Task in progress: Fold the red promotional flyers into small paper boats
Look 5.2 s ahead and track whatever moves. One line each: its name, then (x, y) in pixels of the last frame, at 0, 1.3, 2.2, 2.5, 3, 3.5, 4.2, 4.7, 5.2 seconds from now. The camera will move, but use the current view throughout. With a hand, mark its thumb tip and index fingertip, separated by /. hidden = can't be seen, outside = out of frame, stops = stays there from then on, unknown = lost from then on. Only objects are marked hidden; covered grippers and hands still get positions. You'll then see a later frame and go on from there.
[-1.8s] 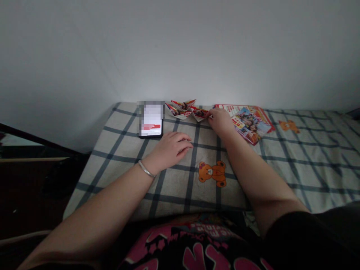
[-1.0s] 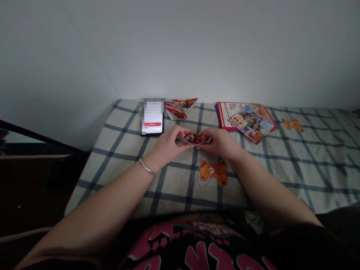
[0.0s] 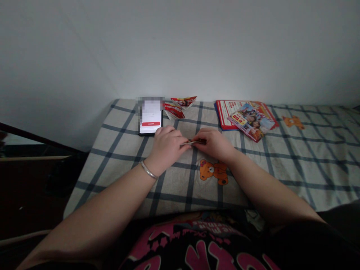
red paper boat: (192, 142) (192, 138) (192, 141) (191, 140) (196, 127) (211, 110) (198, 109) (201, 110) (204, 110)
left hand: (189, 146)/(186, 143) (176, 138)/(185, 135) (187, 143)/(184, 144) (182, 141)/(180, 142) (179, 136)/(180, 116) (181, 137)/(184, 124) (183, 139)/(185, 135) (184, 140)/(185, 139) (184, 140)/(186, 139)
right hand: (195, 144)/(193, 145) (210, 139)/(199, 139) (193, 143)/(196, 146) (199, 142)/(201, 145) (209, 131)/(206, 127) (220, 117)/(219, 116) (199, 113)/(196, 105) (181, 111)/(184, 110) (187, 110)/(188, 109)

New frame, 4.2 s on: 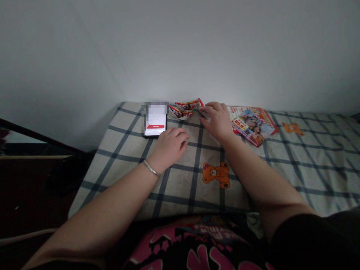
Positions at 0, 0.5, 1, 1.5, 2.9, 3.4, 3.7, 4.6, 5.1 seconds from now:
red paper boat: (201, 113) (204, 114) (206, 114) stops
flyer with family photo: (254, 127) (254, 127) (254, 127) (254, 127) (256, 121) (258, 119) (262, 124) stops
right hand: (202, 117)/(200, 110) (185, 115)/(188, 114) (191, 114)/(192, 113) (217, 124)/(214, 119) (232, 128)/(234, 130) (237, 126)/(240, 124) (230, 130)/(230, 124) stops

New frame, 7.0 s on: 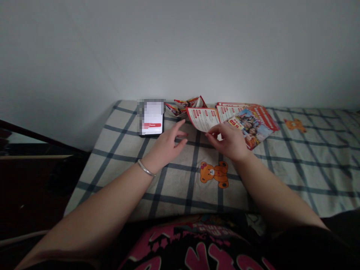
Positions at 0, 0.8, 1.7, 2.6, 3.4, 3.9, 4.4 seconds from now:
red promotional flyer: hidden hidden hidden hidden (176, 134) (180, 134) (187, 135)
red promotional flyer: (213, 119) (204, 130) (198, 130) (205, 131) (208, 130) (214, 131) (222, 132)
flyer with family photo: (250, 127) (252, 128) (263, 122) stops
left hand: (185, 141)/(186, 123) (184, 134)/(181, 123) (173, 132)/(170, 130) (179, 132)/(174, 134) (176, 131)/(175, 134) (176, 135)/(176, 136) (179, 137)/(176, 137)
right hand: (209, 134)/(210, 135) (213, 135)/(214, 122) (235, 122)/(234, 115) (229, 121)/(230, 121) (235, 118)/(236, 119) (238, 117)/(238, 114) (202, 137)/(204, 119)

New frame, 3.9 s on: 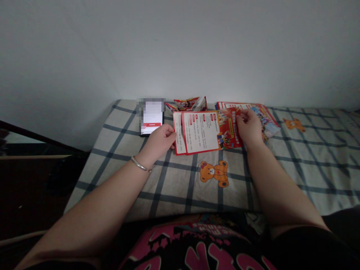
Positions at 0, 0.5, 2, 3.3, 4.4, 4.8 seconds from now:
red promotional flyer: (179, 133) (187, 134) (191, 128) (195, 130) (199, 145) (199, 145)
red promotional flyer: (214, 130) (222, 131) (227, 135) (248, 118) (252, 117) (259, 123)
left hand: (176, 135)/(176, 135) (179, 137)/(176, 136) (174, 131)/(171, 130) (172, 134)/(176, 126) (176, 130)/(176, 137) (176, 132)/(178, 130)
right hand: (237, 116)/(238, 114) (201, 136)/(204, 118) (202, 151)/(202, 127) (229, 119)/(231, 115) (230, 119)/(228, 115) (238, 117)/(233, 116)

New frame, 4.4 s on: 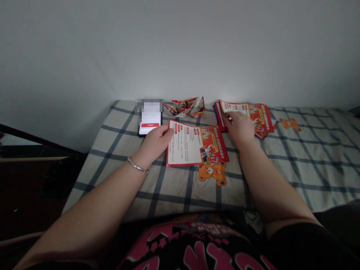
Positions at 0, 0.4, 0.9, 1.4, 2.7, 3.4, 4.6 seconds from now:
red promotional flyer: (197, 145) (197, 145) (197, 145) (198, 147) (198, 133) (198, 140) (199, 141)
red promotional flyer: (249, 117) (256, 122) (248, 117) stops
left hand: (174, 130)/(174, 137) (175, 132)/(176, 130) (175, 132)/(175, 131) (174, 133)/(174, 126) (175, 131)/(175, 132) (178, 140)/(178, 144) (185, 141)/(188, 138)
right hand: (227, 119)/(225, 115) (235, 117)/(230, 116) (226, 120)/(223, 116) (214, 128)/(212, 125) (196, 150)/(188, 146) (205, 145)/(205, 148) (207, 133)/(204, 134)

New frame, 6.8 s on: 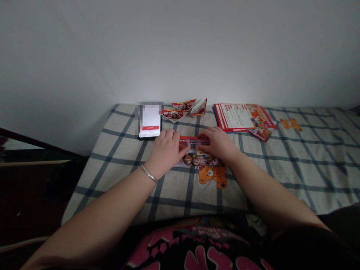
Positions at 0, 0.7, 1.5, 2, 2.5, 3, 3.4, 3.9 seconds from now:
red promotional flyer: (194, 152) (193, 152) (191, 144) (191, 144) (191, 144) (192, 144) stops
left hand: (187, 148)/(179, 139) (187, 147)/(181, 137) (175, 132)/(176, 126) (176, 132)/(175, 129) (175, 131)/(175, 128) (175, 132)/(177, 130) (179, 135)/(181, 134) (176, 134)/(178, 130)
right hand: (197, 147)/(199, 139) (197, 147)/(198, 138) (201, 133)/(203, 126) (203, 131)/(203, 127) (205, 130)/(206, 126) (205, 130)/(206, 127) (205, 132)/(206, 131) (205, 131)/(208, 129)

